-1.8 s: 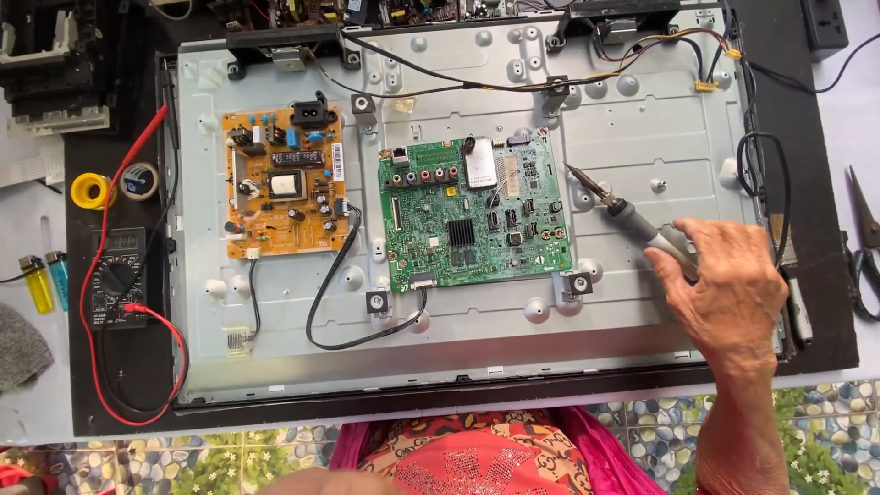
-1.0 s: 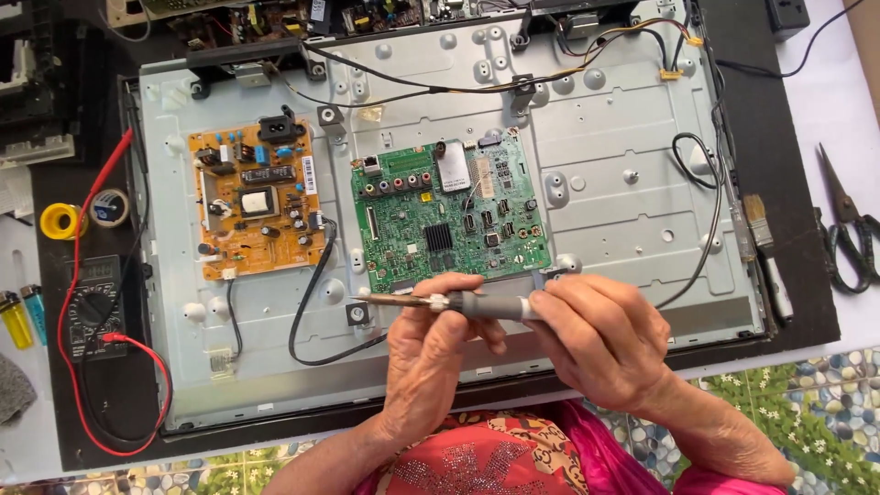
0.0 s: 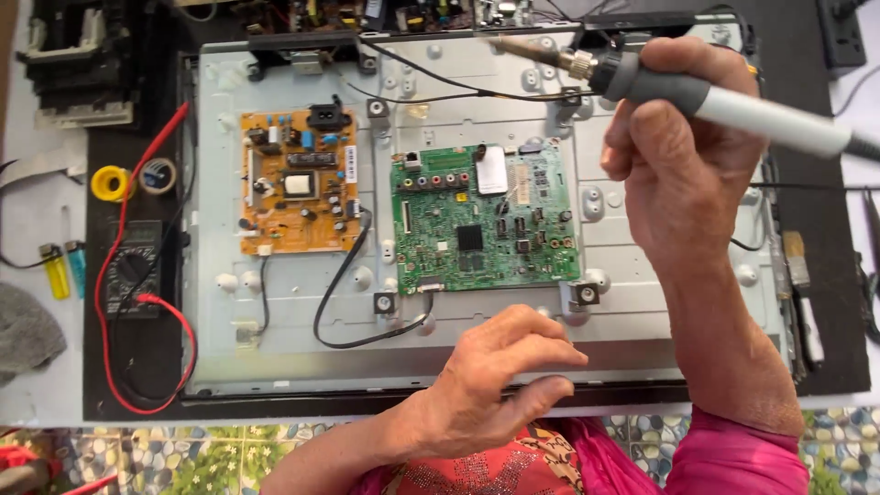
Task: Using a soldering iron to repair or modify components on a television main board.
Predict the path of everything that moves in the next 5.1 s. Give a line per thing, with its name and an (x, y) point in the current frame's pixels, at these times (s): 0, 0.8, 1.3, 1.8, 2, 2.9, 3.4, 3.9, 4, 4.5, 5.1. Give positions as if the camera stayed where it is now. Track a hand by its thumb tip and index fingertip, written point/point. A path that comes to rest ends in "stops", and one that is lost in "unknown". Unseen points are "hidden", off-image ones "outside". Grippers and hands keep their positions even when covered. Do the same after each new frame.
grey and white soldering iron: (704, 100) (569, 141) (559, 117) (565, 168) (585, 161) (519, 173) (511, 176) (557, 159) (569, 159) (538, 188) (527, 189)
left hand: (566, 380)/(580, 356) (401, 227)/(391, 200) (411, 223)/(400, 183) (413, 219)/(398, 186) stops
right hand: (651, 108)/(657, 59) (516, 148)/(525, 122) (525, 123)/(497, 105) (503, 166)/(516, 151) (524, 151)/(534, 140) (471, 177)/(476, 158) (464, 177)/(470, 160) (498, 157)/(507, 135) (511, 153)/(518, 136) (496, 170)/(498, 162) (485, 173)/(491, 168)

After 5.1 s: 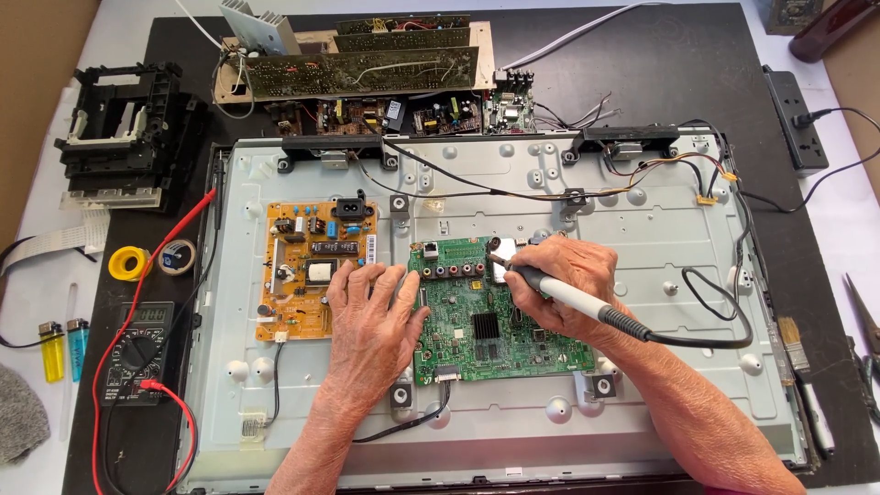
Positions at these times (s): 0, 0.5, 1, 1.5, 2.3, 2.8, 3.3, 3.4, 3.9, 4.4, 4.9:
grey and white soldering iron: (549, 286) (555, 284) (553, 259) (556, 258) (550, 279) (550, 278) (597, 268) (624, 262) (617, 236) (605, 267) (600, 280)
left hand: (426, 306)/(415, 279) (426, 305)/(415, 278) (426, 307)/(415, 277) (426, 305)/(415, 275) (428, 303)/(417, 275) (429, 305)/(417, 275) (429, 303)/(419, 274) (430, 303)/(418, 273) (430, 303)/(418, 273) (446, 312)/(421, 269) (441, 305)/(421, 267)
right hand: (509, 270)/(514, 265) (511, 267)/(517, 266) (511, 259)/(516, 245) (515, 258)/(519, 248) (508, 262)/(516, 259) (508, 260)/(517, 261) (543, 250)/(547, 243) (567, 240)/(574, 231) (571, 221)/(577, 228) (555, 244)/(561, 237) (554, 257)/(562, 244)

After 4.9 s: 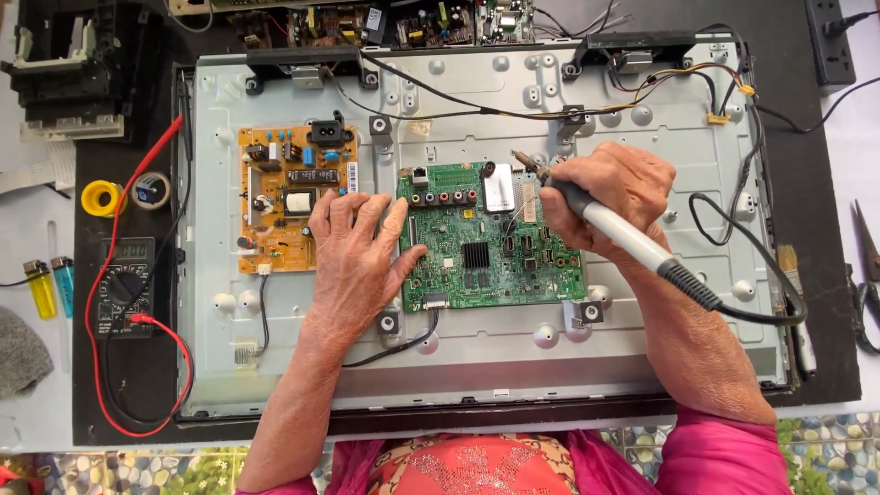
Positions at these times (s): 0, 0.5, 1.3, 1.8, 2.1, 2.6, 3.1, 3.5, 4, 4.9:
grey and white soldering iron: (593, 212) (589, 207) (562, 233) (558, 220) (559, 228) (548, 232) (547, 225) (549, 221) (550, 219) (549, 231)
right hand: (543, 188)/(553, 173) (538, 185)/(549, 169) (509, 220)/(515, 214) (507, 206)/(515, 202) (508, 212)/(516, 210) (501, 216)/(509, 213) (501, 209)/(509, 211) (501, 207)/(510, 207) (502, 204)/(511, 204) (498, 215)/(509, 217)

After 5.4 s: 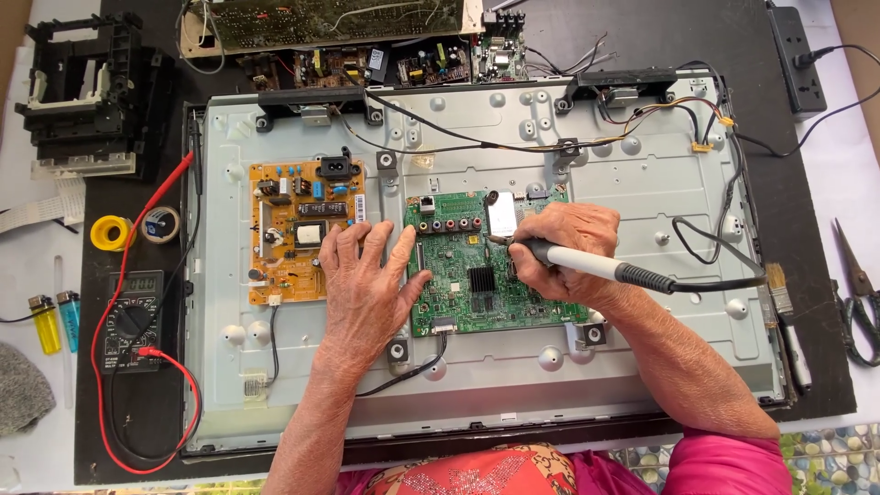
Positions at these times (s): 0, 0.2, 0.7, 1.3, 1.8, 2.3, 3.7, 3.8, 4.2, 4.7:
grey and white soldering iron: (555, 254) (553, 255) (549, 256) (543, 254) outside outside (783, 195) (777, 194) stops
right hand: (508, 241)/(516, 241) (507, 243)/(514, 243) (497, 245)/(504, 242) (498, 244)/(503, 241) outside outside (775, 182)/(772, 201) (775, 186)/(765, 202) (799, 211)/(781, 220) (793, 337)/(793, 322)

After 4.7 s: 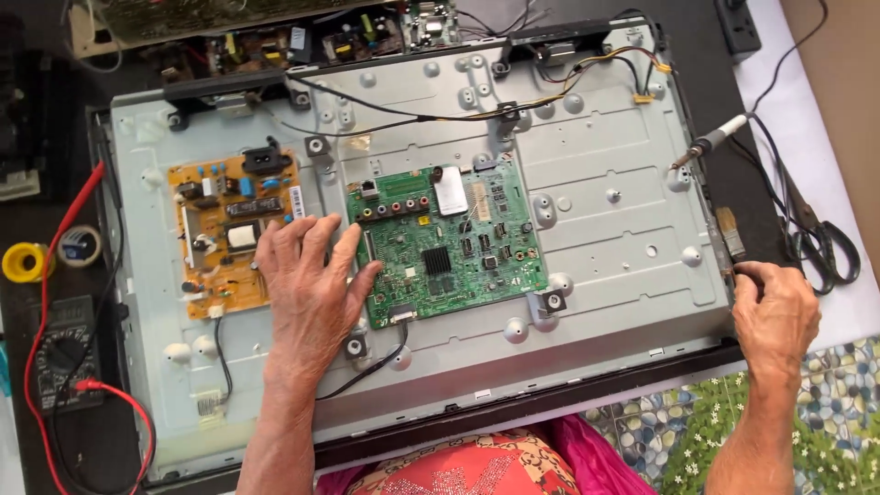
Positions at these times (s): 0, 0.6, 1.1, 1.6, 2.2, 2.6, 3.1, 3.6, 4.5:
grey and white soldering iron: (715, 138) (715, 138) (715, 138) (715, 138) (715, 138) (715, 138) (720, 142) (676, 160) (498, 229)
thin piece of solder wire: (465, 223) (465, 223) (465, 223) (465, 223) (468, 224) hidden hidden hidden (422, 278)
left hand: (380, 259)/(356, 232) (377, 258)/(351, 235) (369, 256)/(348, 236) (415, 255)/(395, 238) (475, 232)/(446, 228) (446, 213)/(434, 220) (356, 266)/(352, 272) (361, 272)/(352, 287) (391, 287)/(400, 309)
right hand: (747, 278)/(746, 263) (748, 274)/(744, 265) (745, 271)/(740, 264) (749, 266)/(741, 262) (746, 265)/(736, 261) (769, 210)/(776, 199) (702, 116)/(732, 122) unknown

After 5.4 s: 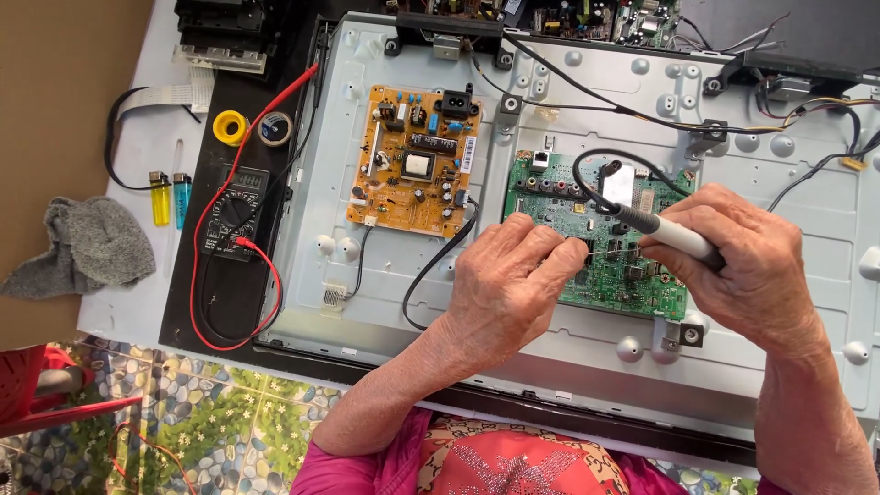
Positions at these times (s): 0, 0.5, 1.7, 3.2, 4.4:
grey and white soldering iron: (690, 243) (711, 251) (660, 268) (784, 206) (676, 214)
left hand: (555, 243)/(573, 254) (556, 259)/(550, 245) (553, 262)/(552, 257) (500, 217)/(499, 221) (507, 217)/(505, 216)
right hand: (639, 243)/(660, 234) (674, 236)/(687, 235) (629, 248)/(637, 254) (769, 195)/(729, 170) (613, 211)/(621, 194)

